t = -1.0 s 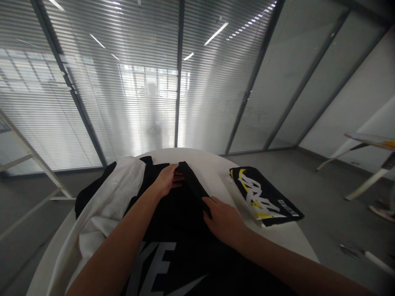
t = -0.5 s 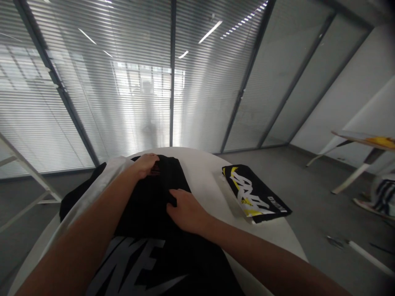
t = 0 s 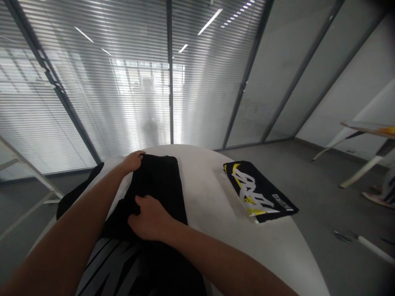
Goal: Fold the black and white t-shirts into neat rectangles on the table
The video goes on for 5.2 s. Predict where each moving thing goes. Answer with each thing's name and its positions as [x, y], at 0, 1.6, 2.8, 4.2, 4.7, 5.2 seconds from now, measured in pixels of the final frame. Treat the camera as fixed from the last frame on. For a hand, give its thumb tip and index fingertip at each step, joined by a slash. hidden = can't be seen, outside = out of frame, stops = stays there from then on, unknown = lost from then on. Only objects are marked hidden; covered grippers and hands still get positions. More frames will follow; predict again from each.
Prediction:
black Nike t-shirt: [151, 245] [179, 222] [188, 246] [190, 237] [193, 244] [199, 259]
left hand: [144, 156]/[147, 154] [164, 173]/[162, 166] unknown
right hand: [131, 215]/[133, 208] [203, 171]/[205, 167] [214, 197]/[212, 194] [216, 215]/[220, 200] [223, 241]/[214, 199] [214, 237]/[206, 201]

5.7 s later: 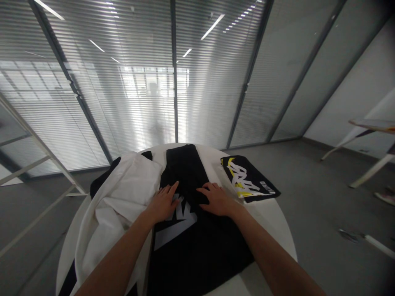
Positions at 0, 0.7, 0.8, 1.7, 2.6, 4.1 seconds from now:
black Nike t-shirt: [194, 224] [195, 225] [195, 225] [196, 219] [195, 226] [187, 228]
left hand: [178, 199]/[179, 182] [176, 200]/[181, 194] [176, 199]/[180, 194] [208, 265]/[210, 263] [176, 273]/[180, 271] [184, 221]/[182, 228]
right hand: [200, 205]/[197, 190] [207, 185]/[204, 183] [208, 184]/[205, 184] [210, 183]/[207, 182] [200, 195]/[197, 182] [195, 196]/[192, 184]

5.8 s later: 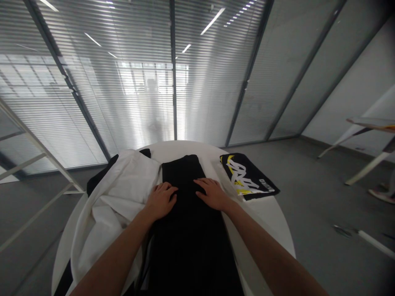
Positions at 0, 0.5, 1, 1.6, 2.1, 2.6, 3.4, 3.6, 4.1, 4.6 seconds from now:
left hand: [176, 194]/[178, 189] [172, 189]/[171, 194] [167, 187]/[166, 177] [167, 184]/[167, 184] [170, 184]/[172, 177] [168, 180]/[168, 176] [161, 173]/[160, 169] [161, 173]/[159, 169] [161, 178]/[161, 176] [158, 184]/[161, 184]
right hand: [198, 191]/[194, 181] [200, 191]/[197, 188] [202, 186]/[203, 174] [206, 179]/[204, 173] [204, 181]/[203, 171] [210, 176]/[213, 161] [203, 174]/[199, 160] [203, 175]/[196, 167] [202, 181]/[201, 179] [211, 185]/[196, 189]

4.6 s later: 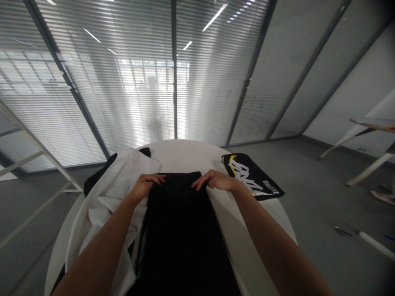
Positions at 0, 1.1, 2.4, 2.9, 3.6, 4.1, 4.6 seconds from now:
black Nike t-shirt: [181, 232] [183, 231] [182, 231] [182, 230] [183, 228] [184, 227] [184, 223]
left hand: [158, 185]/[160, 186] [159, 179]/[160, 170] [161, 179]/[157, 175] [160, 175]/[158, 169] [157, 173]/[157, 170] [158, 169]/[156, 166] [156, 169]/[154, 164]
right hand: [212, 187]/[197, 191] [195, 175]/[198, 171] [197, 178]/[199, 174] [198, 170]/[199, 168] [198, 167]/[196, 165] [200, 164]/[198, 162] [205, 163]/[205, 159]

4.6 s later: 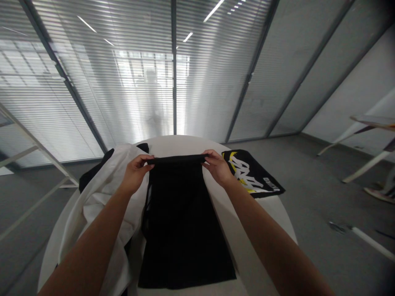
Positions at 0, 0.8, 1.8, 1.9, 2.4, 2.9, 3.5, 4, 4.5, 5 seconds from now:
black Nike t-shirt: [183, 220] [183, 221] [183, 223] [183, 223] [184, 221] [184, 222] [184, 230] [183, 218] [185, 192] [183, 187]
left hand: [154, 165]/[152, 159] [152, 170]/[152, 164] [158, 168]/[159, 169] [159, 168]/[160, 169] [156, 167]/[157, 164] [171, 181]/[167, 170] [160, 178]/[163, 169] [161, 171]/[163, 166] [161, 158]/[159, 157] [160, 159]/[160, 159]
right hand: [206, 159]/[205, 155] [208, 165]/[204, 159] [199, 172]/[194, 169] [198, 171]/[194, 167] [201, 166]/[198, 163] [188, 176]/[190, 168] [196, 184]/[193, 179] [202, 174]/[200, 173] [207, 158]/[204, 156] [204, 159]/[201, 155]

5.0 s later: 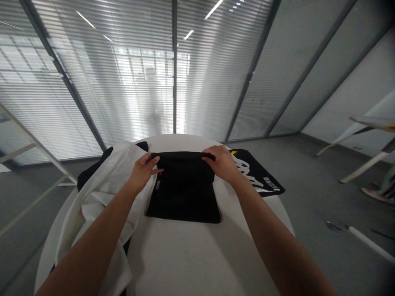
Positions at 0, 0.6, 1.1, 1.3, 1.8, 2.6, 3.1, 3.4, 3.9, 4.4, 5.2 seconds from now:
black Nike t-shirt: [183, 187] [183, 196] [187, 201] [187, 202] [184, 201] [185, 211] [189, 197] [221, 166] [249, 173] [255, 174] [255, 173]
left hand: [160, 158]/[160, 158] [147, 167]/[152, 176] [181, 181]/[179, 172] [184, 187]/[180, 175] [179, 183]/[176, 176] [178, 177]/[174, 181] [151, 172]/[147, 163] [152, 173]/[148, 164] [151, 174]/[148, 164] [151, 173]/[148, 164] [150, 171]/[147, 173]
right hand: [205, 158]/[202, 154] [209, 176]/[205, 177] [189, 176]/[188, 169] [187, 179]/[186, 172] [184, 180]/[185, 172] [195, 195]/[196, 191] [200, 182]/[200, 183] [232, 157]/[229, 156] [252, 152]/[258, 151] [221, 163]/[225, 154] [222, 164]/[225, 154]

